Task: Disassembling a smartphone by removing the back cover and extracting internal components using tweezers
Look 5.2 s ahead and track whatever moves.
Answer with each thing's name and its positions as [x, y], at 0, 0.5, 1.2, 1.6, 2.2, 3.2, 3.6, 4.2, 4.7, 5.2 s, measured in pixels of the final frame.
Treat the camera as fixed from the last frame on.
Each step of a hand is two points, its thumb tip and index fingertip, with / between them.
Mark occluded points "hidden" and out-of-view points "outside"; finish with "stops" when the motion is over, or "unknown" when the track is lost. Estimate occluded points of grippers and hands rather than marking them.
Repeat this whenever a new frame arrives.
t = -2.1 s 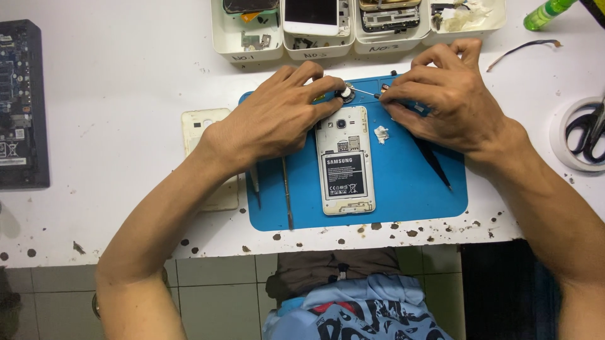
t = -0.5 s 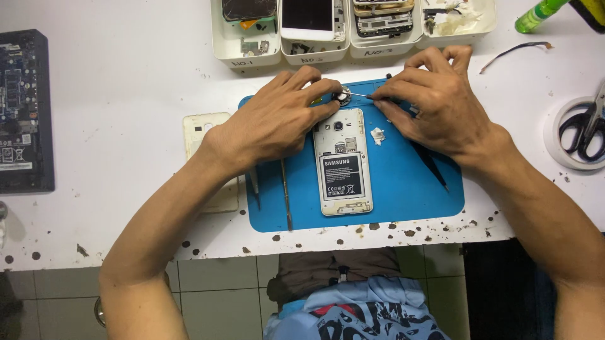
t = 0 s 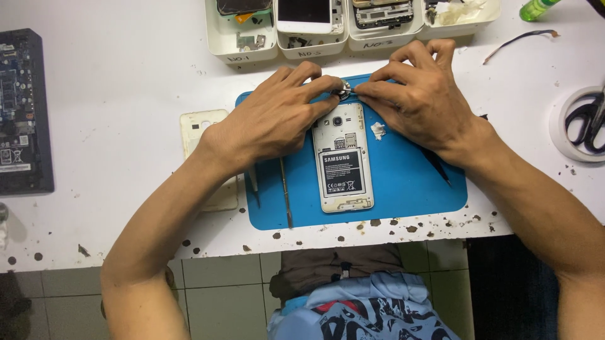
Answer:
thin black-handled blade tool: [357, 92] [406, 90] [412, 109] [422, 108] [488, 65] [449, 71] [439, 67] [445, 47] [390, 71] [361, 87]
crumpled white paper scrap: [378, 130] [378, 130] [378, 130] [393, 116] [463, 81] hidden hidden hidden hidden [468, 82]
left hand: [316, 123]/[337, 97] [318, 124]/[339, 95] [290, 110]/[285, 106] [241, 94]/[242, 96] [240, 96]/[245, 87] [255, 105]/[254, 88] [251, 101]/[250, 85] [243, 95]/[240, 92] [282, 116]/[269, 112] [343, 187]/[345, 155]
right hand: [356, 95]/[358, 83] [402, 96]/[394, 87] [391, 127]/[383, 103] [401, 132]/[395, 115] [467, 84]/[473, 74] [422, 85]/[440, 66] [425, 68]/[426, 71] [453, 55]/[428, 48] [393, 73]/[384, 62] [361, 90]/[358, 76]

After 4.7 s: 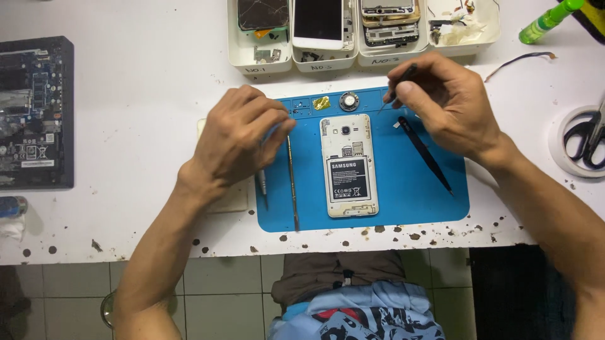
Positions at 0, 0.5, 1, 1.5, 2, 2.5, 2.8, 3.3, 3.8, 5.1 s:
thin black-handled blade tool: [397, 87] [369, 100] [363, 107] [363, 108] [360, 112] [357, 109] [355, 112] stops
left hand: [295, 125]/[283, 121] [349, 193]/[352, 163] [345, 186]/[349, 163] [345, 185]/[350, 164] [347, 184]/[350, 169] stops
right hand: [400, 89]/[391, 78] [369, 103]/[367, 90] [367, 106]/[366, 95] [366, 109]/[366, 96] [360, 114]/[356, 108] [357, 110]/[348, 94] [355, 111]/[347, 100] [354, 113]/[345, 104] [357, 113]/[346, 99] [356, 117]/[350, 105]

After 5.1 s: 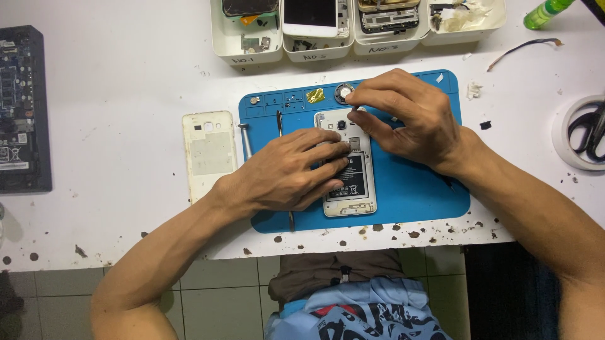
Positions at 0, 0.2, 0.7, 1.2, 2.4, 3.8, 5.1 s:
black tweezers: [445, 181] [445, 181] [445, 181] [445, 181] [445, 181] [283, 110] [230, 96]
left hand: [345, 183]/[346, 167] [345, 183]/[347, 167] [340, 178]/[347, 166] [251, 109]/[263, 98] [327, 167]/[337, 154] [284, 124]/[281, 76] [244, 110]/[239, 96]
right hand: [353, 110]/[347, 98] [356, 106]/[347, 98] [353, 106]/[342, 99] [352, 112]/[352, 97] [358, 106]/[354, 94] stops

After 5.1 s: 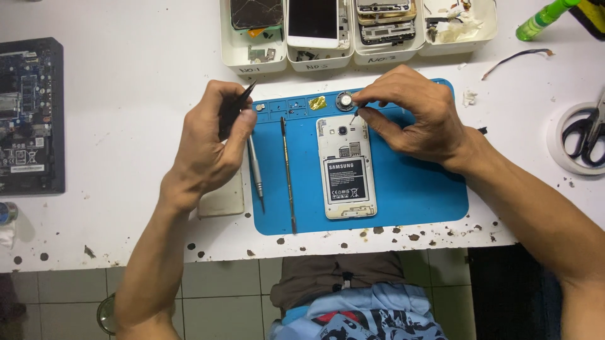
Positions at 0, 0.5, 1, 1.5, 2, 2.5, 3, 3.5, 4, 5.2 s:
black tweezers: [238, 102] [272, 113] [283, 116] [295, 98] [299, 121] [301, 127] stops
left hand: [251, 115]/[247, 102] [267, 123]/[279, 103] [279, 124]/[292, 102] [293, 104]/[300, 90] [297, 120]/[303, 108] [299, 125]/[305, 111] stops

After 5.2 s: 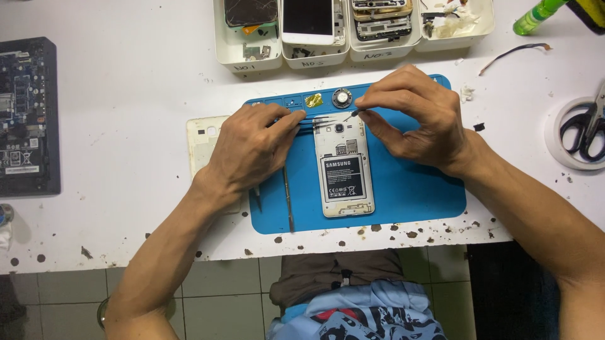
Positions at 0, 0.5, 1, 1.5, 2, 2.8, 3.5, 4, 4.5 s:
thin black-handled blade tool: [357, 111] [355, 113] [354, 115] [370, 90] [366, 91] [368, 90] [362, 98] [369, 99] [358, 104]
black tweezers: [300, 126] [304, 128] [303, 127] [235, 98] [224, 118] [223, 119] [313, 166] [327, 148] [329, 146]
left hand: [297, 125]/[302, 112] [301, 129]/[306, 116] [299, 126]/[302, 120] [230, 100]/[232, 95] [218, 121]/[222, 113] [218, 123]/[222, 112] [305, 171]/[316, 156] [312, 148]/[326, 146] [317, 145]/[329, 146]
right hand: [360, 113]/[363, 103] [358, 116]/[361, 106] [358, 116]/[359, 107] [383, 84]/[390, 68] [378, 85]/[386, 70] [380, 84]/[387, 67] [378, 105]/[371, 84] [381, 101]/[376, 96] [372, 109]/[368, 104]

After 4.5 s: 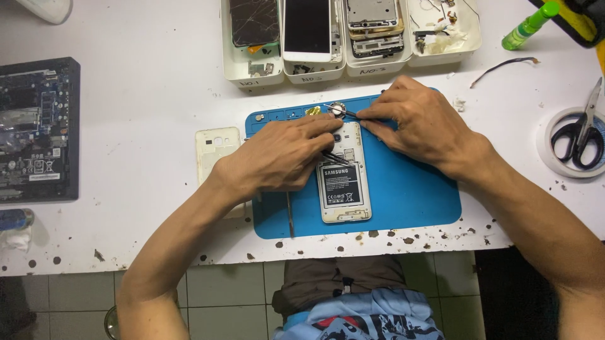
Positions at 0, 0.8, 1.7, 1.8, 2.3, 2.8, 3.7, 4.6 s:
left hand: [316, 154]/[327, 154] [323, 153]/[332, 139] [313, 152]/[338, 142] [314, 151]/[338, 143] [313, 151]/[336, 145] [310, 150]/[338, 142] [311, 149]/[341, 142] [328, 157]/[335, 137]

